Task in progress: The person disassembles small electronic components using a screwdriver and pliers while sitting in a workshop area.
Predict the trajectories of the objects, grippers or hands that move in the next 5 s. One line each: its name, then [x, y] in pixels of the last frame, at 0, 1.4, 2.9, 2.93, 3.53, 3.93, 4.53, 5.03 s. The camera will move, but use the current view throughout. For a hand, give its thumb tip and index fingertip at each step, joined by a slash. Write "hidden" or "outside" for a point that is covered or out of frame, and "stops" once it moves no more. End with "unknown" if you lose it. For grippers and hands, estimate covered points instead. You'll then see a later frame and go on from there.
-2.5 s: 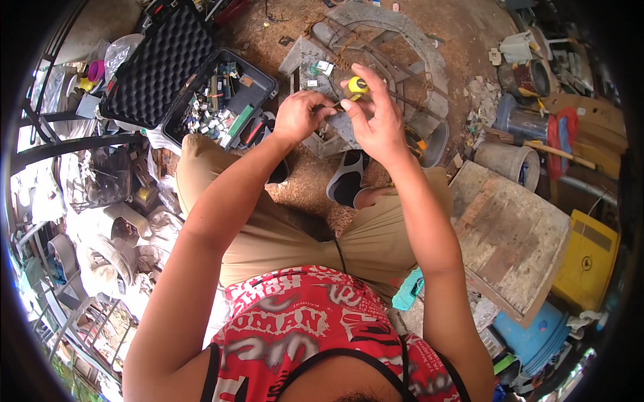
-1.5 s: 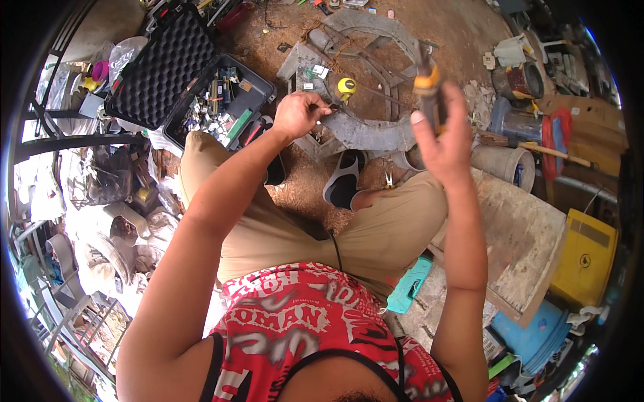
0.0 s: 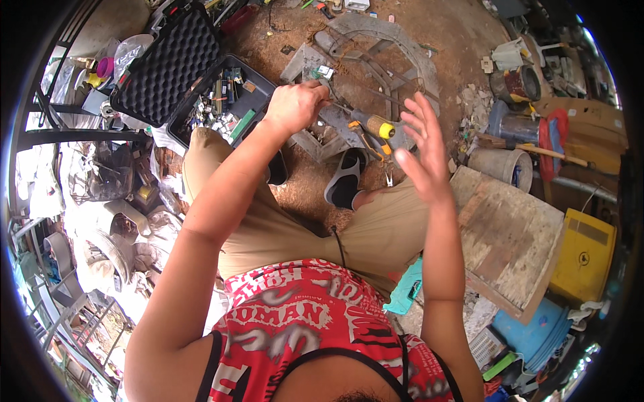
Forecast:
yellow and black screwdriver: [366, 121] [375, 205] [373, 198] [373, 198] [374, 204] [393, 198] [397, 135] [367, 109]
small orange-brown circuit piece: hidden [317, 140] [316, 139] [315, 137] [324, 149] [321, 151] [282, 54] [344, 106]
left hand: [323, 102]/[321, 98] [316, 145]/[319, 110] [308, 127]/[327, 134] [306, 125]/[328, 132] [323, 152]/[338, 129] [326, 162]/[337, 145] [295, 59]/[292, 42] [346, 123]/[349, 89]
right hand: [389, 147]/[415, 95] [377, 221]/[383, 195] [377, 213]/[377, 187] [378, 214]/[379, 187] [374, 219]/[377, 193] [398, 211]/[396, 188] [405, 152]/[407, 134] [348, 119]/[354, 107]

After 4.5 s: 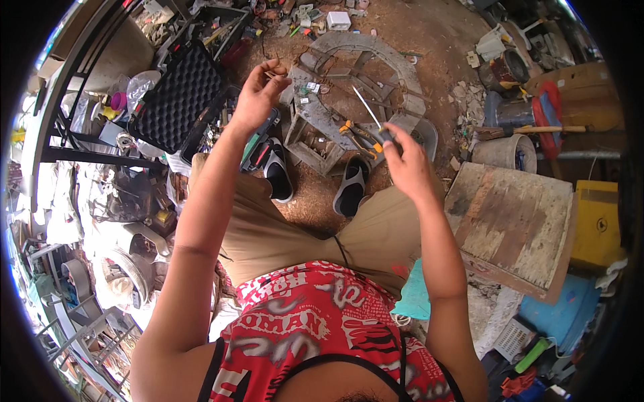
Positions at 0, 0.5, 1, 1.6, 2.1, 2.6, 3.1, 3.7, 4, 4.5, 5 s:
yellow and black screwdriver: [381, 129] [351, 110] [346, 108] [347, 102] [343, 107] [347, 105] [346, 95] [372, 94] [387, 79] [372, 118] [456, 164]
small orange-brown circuit piece: [274, 74] [332, 111] [334, 110] [330, 106] [330, 108] [331, 109] [330, 100] [321, 102] [328, 104] [348, 121] hidden
left hand: [284, 77]/[281, 63] [335, 126]/[335, 96] [335, 122]/[340, 105] [327, 110]/[334, 99] [329, 105]/[337, 105] [328, 109]/[336, 103] [323, 100]/[328, 105] [317, 105]/[313, 105] [323, 105]/[321, 108] [338, 120]/[340, 121] [299, 100]/[293, 94]
right hand: [391, 142]/[391, 127] [336, 121]/[341, 110] [340, 115]/[343, 107] [341, 106]/[343, 100] [337, 110]/[337, 98] [342, 105]/[339, 96] [337, 94]/[338, 87] [356, 95]/[355, 97] [374, 78]/[377, 80] [361, 117]/[359, 119] [457, 147]/[455, 151]

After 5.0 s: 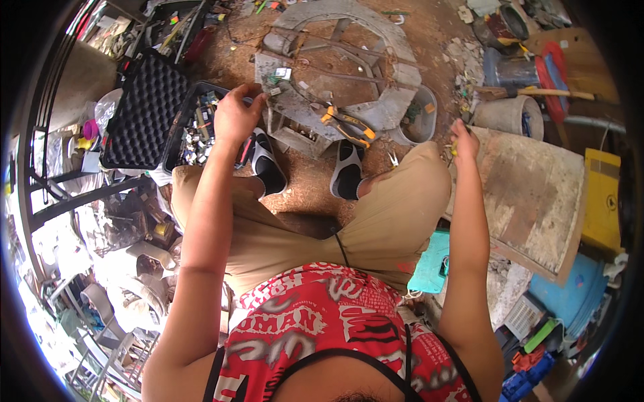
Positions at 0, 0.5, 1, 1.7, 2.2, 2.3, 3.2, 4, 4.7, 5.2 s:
yellow and black screwdriver: [458, 136] [414, 100] [342, 97] [332, 92] [337, 92] [334, 96] [355, 93] [349, 108] stops
small silver metal-cased component: [274, 91] [274, 91] [287, 91] [311, 105] [310, 100] [309, 103] [306, 98] [302, 95] [302, 100] [299, 95]
left hand: [266, 93]/[258, 87] [272, 95]/[268, 88] [282, 99]/[277, 97] [305, 108]/[308, 103] [307, 109]/[310, 97] [308, 110]/[308, 99] [306, 104]/[301, 96] [297, 97]/[297, 89] [301, 102]/[298, 94] [298, 101]/[295, 94]
right hand: [458, 117]/[456, 120] [400, 100]/[401, 89] [327, 105]/[327, 98] [315, 105]/[314, 99] [320, 105]/[318, 92] [314, 109]/[314, 97] [358, 111]/[351, 84] [375, 129]/[352, 107] [375, 124]/[354, 108] [373, 133]/[353, 114]

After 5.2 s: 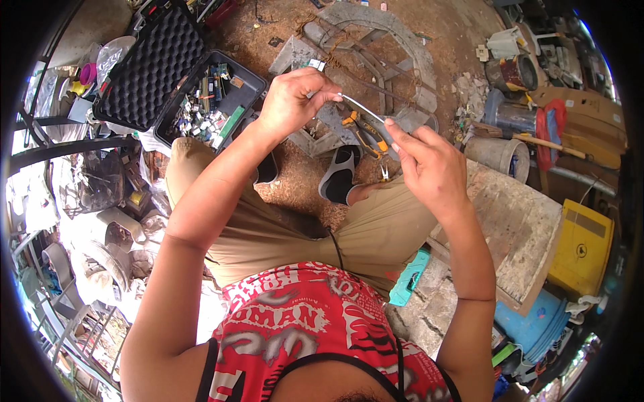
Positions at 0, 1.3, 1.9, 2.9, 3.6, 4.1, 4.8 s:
yellow and black screwdriver: [387, 124] [371, 107] [341, 75] [345, 70] [335, 79] [331, 82] [361, 127]
orange and black cutting pliers: [361, 129] [361, 129] [361, 129] [360, 129] [397, 70] [371, 87] [359, 129]
small silver metal-cased component: [337, 93] [333, 100] [321, 102] [325, 98] hidden hidden hidden
left hand: [335, 99]/[335, 92] [330, 103]/[328, 96] [319, 105]/[315, 98] [324, 104]/[317, 100] [324, 104]/[315, 100] [322, 104]/[314, 100] [313, 97]/[314, 93]
right hand: [402, 150]/[391, 127] [392, 119]/[374, 104] [331, 85]/[320, 53] [363, 152]/[378, 123] [384, 94]/[406, 56] [375, 106]/[395, 71] [376, 122]/[388, 97]

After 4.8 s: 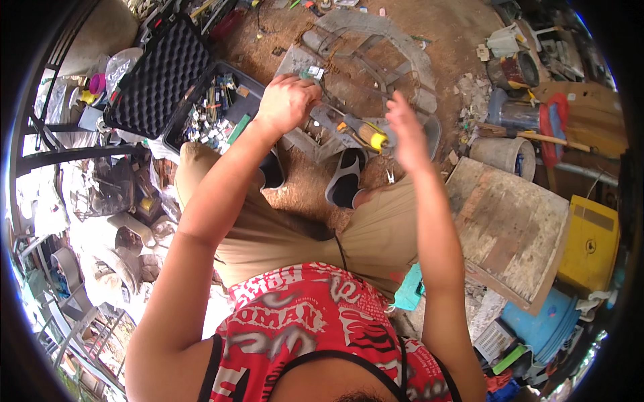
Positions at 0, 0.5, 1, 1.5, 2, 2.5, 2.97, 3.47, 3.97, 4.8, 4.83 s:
yellow and black screwdriver: [360, 129] [378, 137] [386, 138] [371, 143] [380, 131] [374, 136] [369, 123] [361, 110] [346, 110] [371, 115] [370, 116]
small silver metal-cased component: hidden [320, 88] [320, 90] [318, 88] [324, 88] [324, 91] [322, 77] [315, 73] stops
left hand: [313, 102]/[313, 98] [323, 96]/[323, 77] [328, 97]/[331, 83] [321, 89]/[319, 80] [328, 91]/[331, 82] [325, 90]/[326, 84] [331, 84]/[328, 61] [310, 66]/[318, 56] [307, 67]/[306, 57] [309, 69]/[321, 69] [308, 68]/[322, 72]
right hand: [373, 122]/[385, 98] [384, 151]/[377, 125] [391, 149]/[382, 126] [373, 152]/[367, 128] [386, 148]/[379, 121] [377, 149]/[372, 125] [374, 141]/[370, 117] [373, 134]/[363, 107] [362, 136]/[349, 109] [377, 132]/[368, 109] [377, 134]/[369, 110]

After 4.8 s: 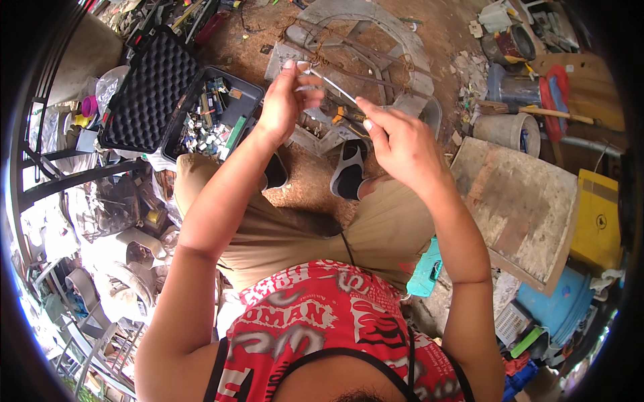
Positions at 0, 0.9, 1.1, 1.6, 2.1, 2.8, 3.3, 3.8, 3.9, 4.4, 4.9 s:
yellow and black screwdriver: [363, 107] [363, 123] [369, 125] [364, 131] [474, 110] [464, 124] [465, 122] [465, 124] [465, 122] [448, 121] [443, 119]
small silver metal-cased component: [304, 67] [316, 86] [321, 88] [319, 76] hidden hidden hidden hidden hidden hidden hidden
left hand: [294, 64]/[310, 66] [311, 75]/[310, 94] [316, 76]/[311, 95] [301, 65]/[310, 92] [264, 84]/[270, 98] [313, 143]/[309, 141] [310, 150]/[307, 148] [320, 134]/[316, 133] [327, 129]/[324, 127] [346, 117]/[347, 111] [343, 113]/[342, 109]
right hand: [373, 125]/[361, 100] [368, 131]/[360, 113] [372, 133]/[362, 117] [373, 131]/[356, 128] [472, 109]/[465, 100] [470, 126]/[462, 117] [472, 125]/[462, 115] [472, 126]/[462, 116] [471, 125]/[461, 114] [456, 119]/[446, 118] [450, 116]/[441, 116]

